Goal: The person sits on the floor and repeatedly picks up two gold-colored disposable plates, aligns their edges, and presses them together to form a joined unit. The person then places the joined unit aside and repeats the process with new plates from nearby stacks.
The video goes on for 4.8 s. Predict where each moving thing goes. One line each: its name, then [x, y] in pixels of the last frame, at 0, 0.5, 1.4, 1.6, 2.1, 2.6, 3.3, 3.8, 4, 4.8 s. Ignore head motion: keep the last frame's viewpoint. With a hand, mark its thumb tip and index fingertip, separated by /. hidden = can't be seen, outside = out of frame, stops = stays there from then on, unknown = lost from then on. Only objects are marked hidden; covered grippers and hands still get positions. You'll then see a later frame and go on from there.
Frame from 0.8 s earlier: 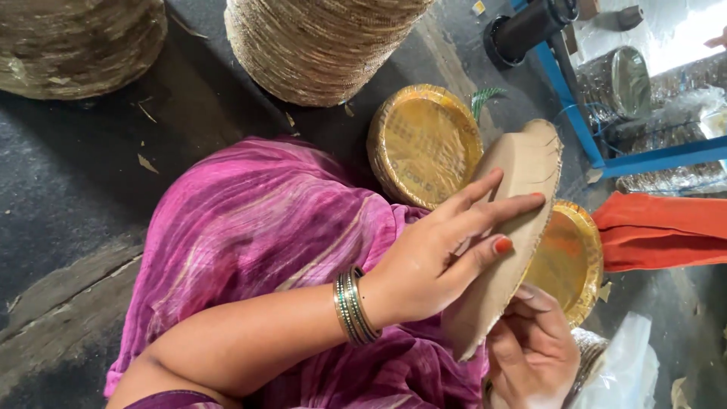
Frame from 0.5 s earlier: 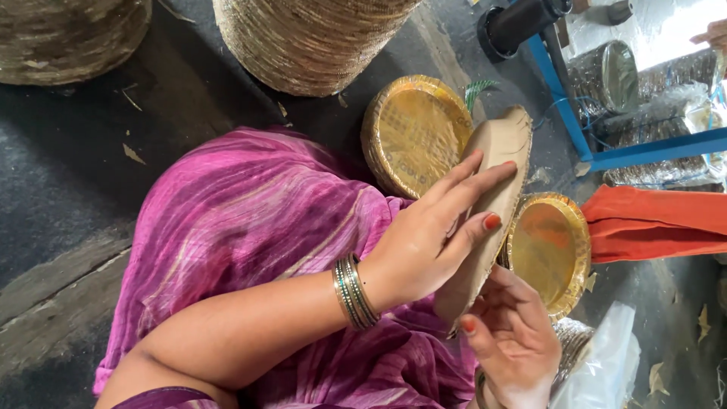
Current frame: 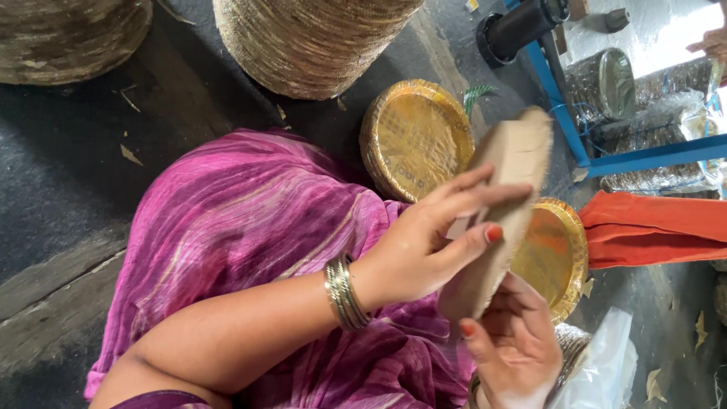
gold holographic paper plate: [498, 216] [524, 222] [523, 221] [527, 222] [531, 223] [528, 225] [525, 213] [533, 219] [532, 216] [517, 210]
gold paper plate with brown underside: [505, 224] [536, 229] [533, 228] [537, 230] [540, 230] [538, 232] [535, 221] [543, 227] [542, 223] [514, 238]
left hand: [492, 231]/[511, 184] [496, 315]/[548, 216] [491, 315]/[546, 224] [495, 322]/[550, 226] [490, 318]/[544, 230] [492, 310]/[542, 232] [496, 313]/[500, 291] [498, 313]/[488, 304] [502, 328]/[484, 289] [480, 282]/[454, 264]
right hand: [461, 326]/[503, 275] [488, 322]/[523, 277] [496, 319]/[525, 283] [498, 321]/[529, 285] [513, 322]/[530, 286] [511, 319]/[525, 286] [515, 316]/[527, 308] [517, 312]/[536, 294] [510, 310]/[531, 288] [490, 287]/[510, 255]

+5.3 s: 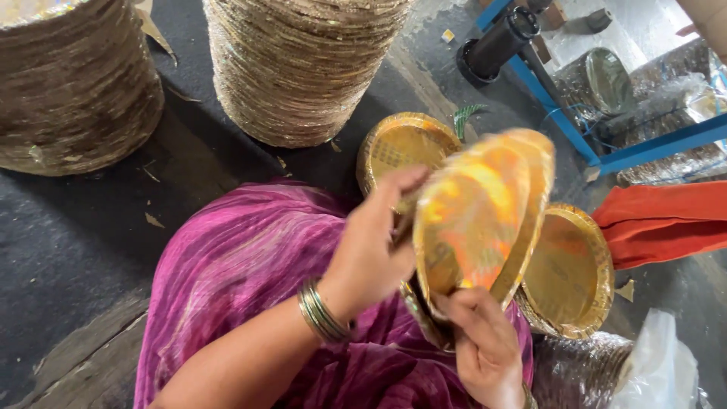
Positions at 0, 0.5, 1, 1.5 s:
gold holographic paper plate: [488, 252] [510, 258] [448, 272] [432, 202]
gold paper plate with brown underside: [473, 218] [488, 229] [680, 287] [573, 276]
left hand: [417, 238]/[422, 173] [430, 254]/[439, 193] [391, 228]/[397, 187] [373, 195]/[373, 168]
right hand: [464, 324]/[444, 292] [442, 320]/[452, 288] [678, 375]/[684, 363] [522, 296]/[533, 282]

